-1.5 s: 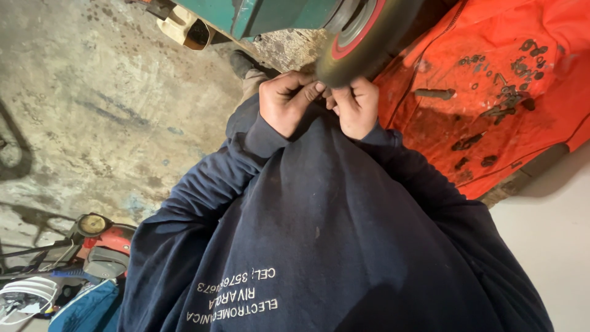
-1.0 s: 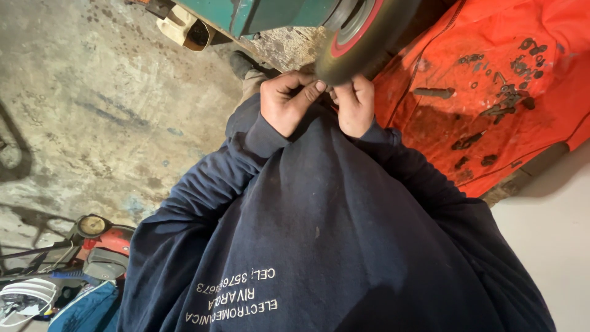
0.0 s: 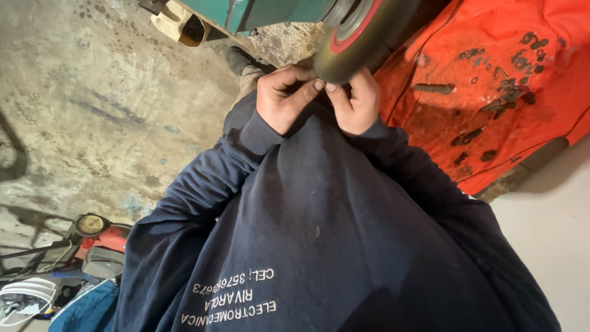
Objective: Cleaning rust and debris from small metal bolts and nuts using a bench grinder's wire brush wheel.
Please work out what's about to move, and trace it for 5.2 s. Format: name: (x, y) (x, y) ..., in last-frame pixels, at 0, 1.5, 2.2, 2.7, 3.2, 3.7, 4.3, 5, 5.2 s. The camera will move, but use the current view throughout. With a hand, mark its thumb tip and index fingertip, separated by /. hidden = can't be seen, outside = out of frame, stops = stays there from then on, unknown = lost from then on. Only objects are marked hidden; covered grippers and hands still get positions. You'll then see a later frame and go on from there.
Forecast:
left hand: (319, 85)/(318, 78) (318, 81)/(313, 80) (313, 86)/(313, 70) (316, 101)/(318, 92) (306, 95)/(307, 90) (313, 97)/(315, 92) (321, 117)/(322, 111) (327, 110)/(327, 99) (332, 111)/(333, 98)
right hand: (328, 79)/(332, 71) (330, 80)/(320, 87) (328, 74)/(321, 81) outside unknown

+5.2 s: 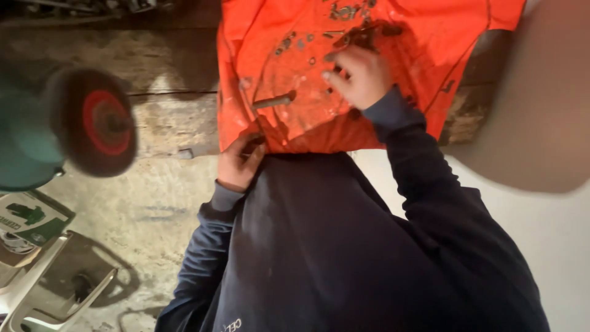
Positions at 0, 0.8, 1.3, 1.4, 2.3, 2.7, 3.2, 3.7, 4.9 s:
small metal bolt: hidden hidden hidden hidden hidden (274, 130) (263, 136) (275, 119) (276, 114)
left hand: (262, 148)/(259, 136) (266, 129)/(267, 124) (273, 131)/(270, 124) (274, 131)/(271, 124) (274, 133)/(272, 125) (269, 140)/(269, 132) (261, 143)/(270, 139) (265, 133)/(261, 121) (265, 127)/(264, 119)
right hand: (326, 73)/(332, 61) (403, 44)/(406, 37) (393, 43)/(399, 35) (380, 51)/(384, 44) unknown

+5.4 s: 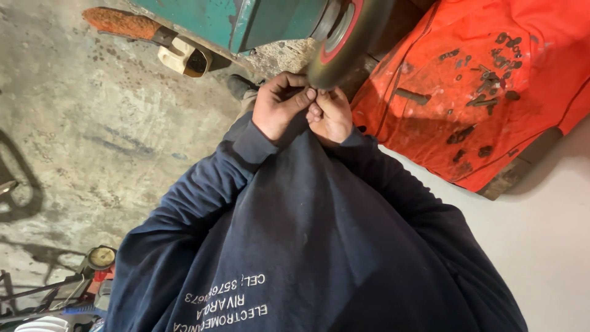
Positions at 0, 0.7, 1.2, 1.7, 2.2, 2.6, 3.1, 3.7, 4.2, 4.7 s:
small metal bolt: (316, 89) (312, 93) (309, 90) (310, 94) (311, 95) (313, 95) (306, 97) (305, 100) (311, 94) (312, 95)
left hand: (309, 94)/(312, 87) (307, 98)/(307, 88) (302, 95)/(307, 92) (301, 96)/(304, 99) (301, 97)/(303, 98) (303, 97)/(303, 97) (301, 106)/(302, 96) (299, 107)/(297, 98) (301, 96)/(302, 93) (302, 95)/(303, 95)
right hand: (322, 89)/(318, 91) (317, 98)/(314, 99) (317, 92)/(314, 95) (319, 94)/(317, 95) (321, 91)/(315, 92) (324, 90)/(315, 95) (314, 101)/(312, 107) (315, 103)/(313, 101) (323, 94)/(323, 98) (322, 90)/(319, 92)

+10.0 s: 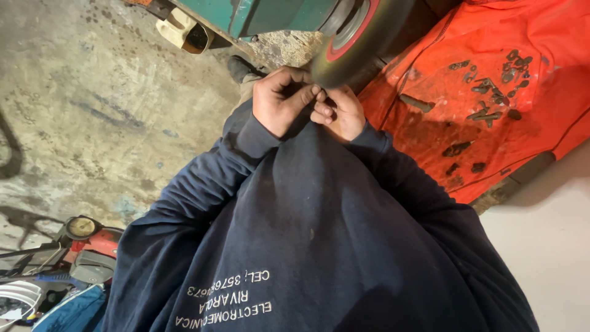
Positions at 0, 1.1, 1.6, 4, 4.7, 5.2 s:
left hand: (314, 88)/(307, 82) (301, 108)/(302, 105) (336, 123)/(327, 127) (341, 130)/(331, 130) (342, 128)/(331, 129) (343, 114)/(336, 112)
right hand: (333, 85)/(326, 92) (394, 84)/(389, 83) (478, 129)/(472, 134) unknown

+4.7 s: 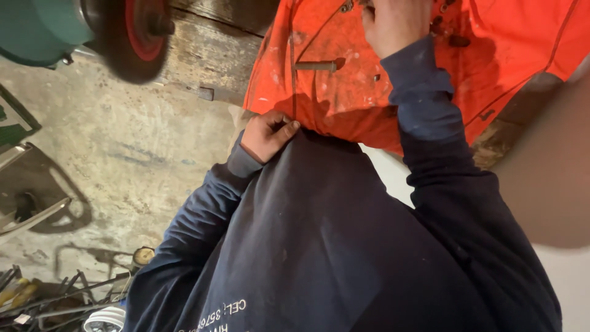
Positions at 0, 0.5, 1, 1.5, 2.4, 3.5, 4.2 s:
small metal bolt: hidden hidden (275, 96) (257, 99) (267, 89) (261, 87) (259, 91)
left hand: (296, 124)/(291, 128) (287, 112)/(284, 111) (266, 106)/(265, 102) (258, 106)/(256, 107) (256, 97)/(250, 87) (249, 94)/(244, 91) (250, 102)/(245, 96)
right hand: (368, 9)/(371, 4) (348, 37)/(346, 33) (288, 92)/(285, 89) (264, 103)/(263, 98) (282, 87)/(279, 85) (276, 80)/(274, 82) (276, 90)/(272, 88)

